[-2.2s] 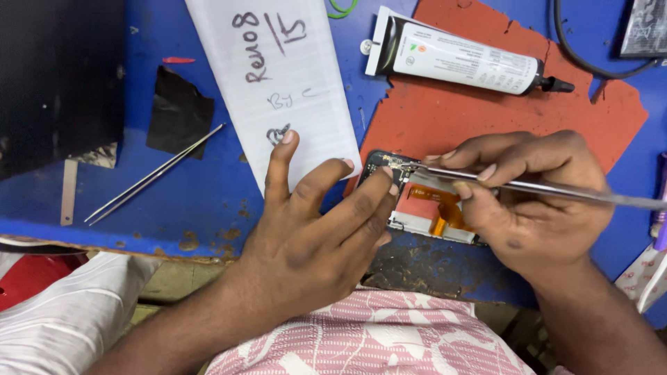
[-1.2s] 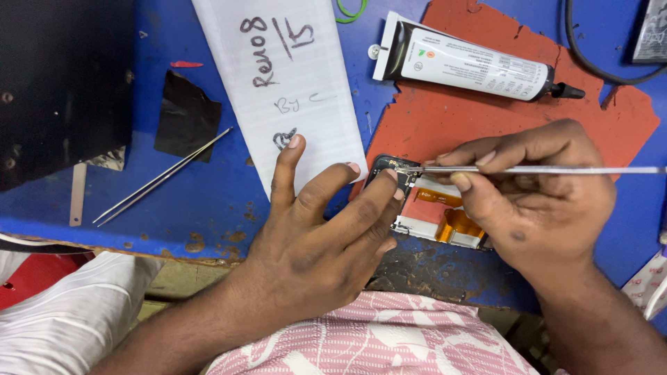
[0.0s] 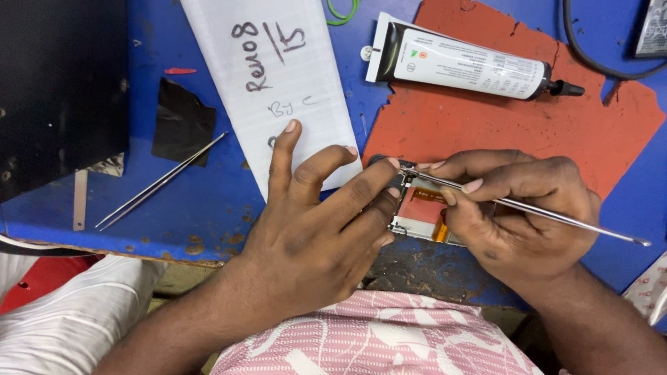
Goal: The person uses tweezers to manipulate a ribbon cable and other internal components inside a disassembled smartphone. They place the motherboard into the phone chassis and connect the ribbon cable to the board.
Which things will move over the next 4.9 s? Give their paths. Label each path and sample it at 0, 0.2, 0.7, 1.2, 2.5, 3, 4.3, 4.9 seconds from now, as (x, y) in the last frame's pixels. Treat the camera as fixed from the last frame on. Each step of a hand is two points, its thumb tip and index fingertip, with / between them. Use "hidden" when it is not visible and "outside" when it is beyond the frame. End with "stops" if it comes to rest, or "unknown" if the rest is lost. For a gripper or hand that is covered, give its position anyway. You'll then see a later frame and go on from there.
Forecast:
long flat-handled steel tweezers: (525, 207) (527, 204) (532, 204) (530, 202) (536, 140) (532, 135) (535, 133) (536, 144)
left hand: (387, 241)/(389, 200) (389, 243)/(390, 202) (368, 184)/(378, 159) (384, 178)/(388, 160) (384, 173)/(389, 159) (382, 172)/(394, 160) (378, 172)/(401, 158) (379, 168)/(402, 152)
right hand: (450, 189)/(481, 174) (452, 191)/(487, 174) (457, 189)/(493, 171) (453, 188)/(494, 171) (465, 159)/(499, 138) (465, 156)/(497, 131) (461, 155)/(496, 133) (458, 162)/(494, 142)

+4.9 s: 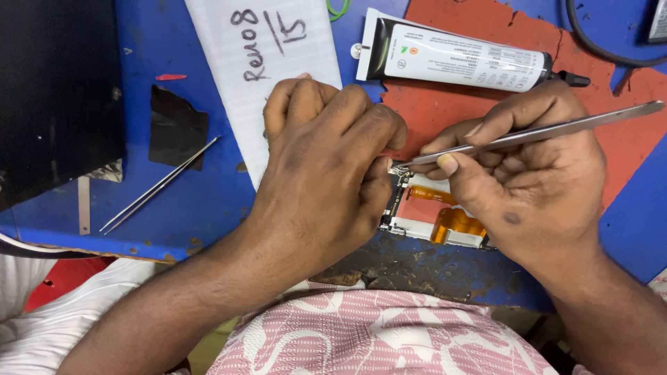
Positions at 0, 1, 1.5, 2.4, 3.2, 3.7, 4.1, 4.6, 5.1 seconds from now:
long flat-handled steel tweezers: (534, 134) (531, 145) (532, 150) (537, 150) (546, 159) (543, 168) (542, 169) (539, 177) (536, 178)
left hand: (374, 163)/(395, 146) (369, 166)/(391, 134) (384, 160)/(392, 137) (384, 163)/(395, 134) (384, 167)/(399, 135) (390, 172)/(398, 134) (387, 168)/(400, 129) (375, 166)/(395, 134) (370, 168)/(395, 135)
right hand: (454, 155)/(490, 134) (459, 159)/(497, 136) (461, 160)/(504, 138) (458, 164)/(499, 144) (476, 167)/(523, 147) (467, 172)/(512, 153) (465, 173)/(511, 150) (467, 176)/(506, 156) (465, 179)/(504, 157)

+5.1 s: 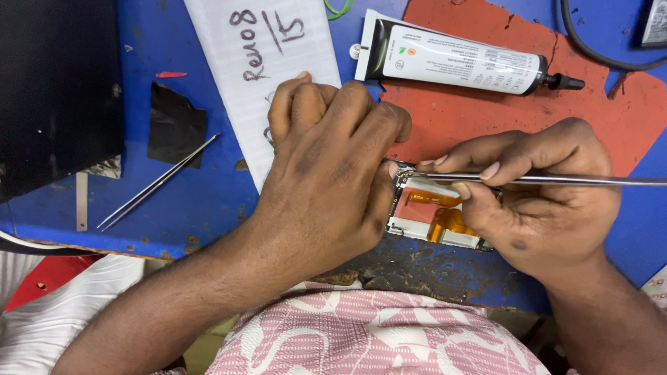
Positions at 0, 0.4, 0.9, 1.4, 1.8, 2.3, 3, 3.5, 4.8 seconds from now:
long flat-handled steel tweezers: (539, 179) (536, 180) (536, 179) (537, 163) (542, 180) (541, 192) (544, 191) (541, 191) (542, 199)
left hand: (371, 168)/(397, 136) (373, 168)/(398, 135) (378, 176)/(398, 129) (381, 176)/(399, 126) (379, 175)/(400, 126) (378, 177)/(403, 126) (382, 176)/(407, 123) (380, 173)/(408, 121) (384, 213)/(394, 185)
right hand: (468, 180)/(507, 158) (464, 182)/(502, 160) (465, 182)/(501, 158) (467, 177)/(498, 155) (464, 181)/(503, 160) (459, 187)/(497, 163) stops

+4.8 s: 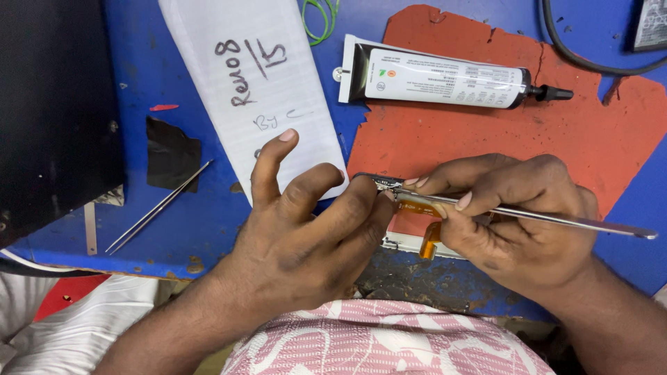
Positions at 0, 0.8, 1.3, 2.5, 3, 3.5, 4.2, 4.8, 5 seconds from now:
left hand: (373, 227)/(381, 200) (377, 225)/(381, 205) (374, 226)/(381, 200) (373, 228)/(381, 206) (376, 228)/(382, 207) (376, 227)/(381, 206) (374, 230)/(381, 209) stops
right hand: (443, 205)/(481, 180) (443, 209)/(475, 186) (450, 207)/(482, 184) (452, 205)/(485, 185) (439, 213)/(476, 191) (449, 205)/(483, 185) (448, 210)/(476, 189) (446, 211)/(479, 190) (452, 217)/(479, 193)

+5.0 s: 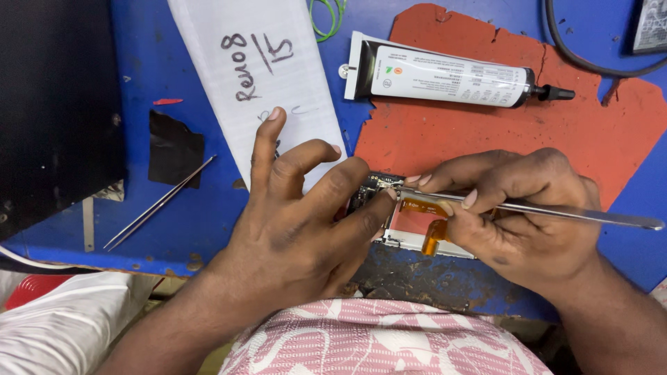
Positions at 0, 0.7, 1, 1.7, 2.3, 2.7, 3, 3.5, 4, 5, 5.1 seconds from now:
long flat-handled steel tweezers: (529, 207) (531, 210) (528, 208) (528, 211) (574, 197) (577, 196) (582, 196) (489, 255) (426, 294) (421, 286) (423, 286)
open smartphone chassis with orange ribbon cables: (421, 217) (421, 219) (422, 217) (420, 216) (426, 217) (423, 214) (426, 215) (431, 241) (413, 231) (414, 214) (414, 214)
left hand: (369, 228)/(382, 204) (375, 229)/(383, 207) (378, 226)/(382, 204) (379, 222)/(383, 201) (374, 227)/(382, 202) (376, 235)/(390, 191) (381, 235)/(394, 188) (379, 258)/(394, 203) (356, 257)/(367, 239) (354, 267)/(373, 229) (353, 266)/(373, 229)
right hand: (455, 206)/(483, 182) (456, 207)/(483, 183) (449, 203)/(485, 178) (451, 208)/(481, 182) (508, 182)/(550, 175) (505, 181)/(563, 171) (503, 179)/(559, 171) (636, 271)/(607, 235) (423, 252)/(400, 238) (420, 243)/(396, 227) (416, 244)/(397, 228)

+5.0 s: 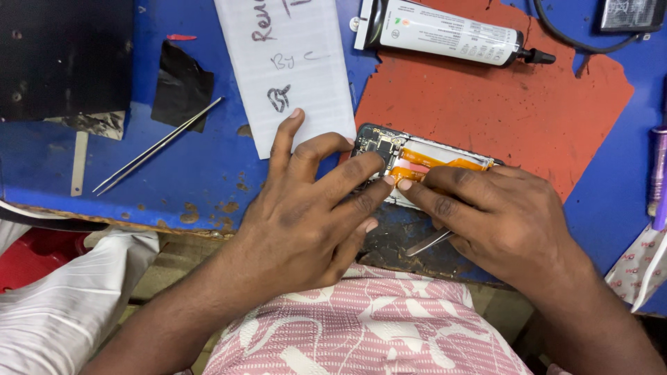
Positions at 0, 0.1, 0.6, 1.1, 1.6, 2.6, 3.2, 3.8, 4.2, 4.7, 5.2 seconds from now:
long flat-handled steel tweezers: (429, 243) (431, 243) (437, 245) (443, 249) (443, 216) (428, 228) (431, 231) (439, 228) (435, 230) stops
open smartphone chassis with orange ribbon cables: (425, 171) (425, 171) (424, 170) (425, 173) (431, 180) (426, 183) stops
left hand: (362, 227)/(384, 186) (361, 226)/(383, 187) (360, 228)/(384, 189) (365, 217)/(383, 187) (366, 222)/(387, 193) (368, 219)/(388, 193) (367, 220)/(387, 195) (367, 221)/(385, 195) stops
right hand: (427, 203)/(406, 185) (423, 205)/(407, 186) (426, 213)/(411, 188) (427, 210)/(417, 187) (434, 185)/(413, 163) (423, 186)/(405, 168) (423, 185)/(403, 169) (425, 183)/(401, 164) (415, 189)/(397, 168) stops

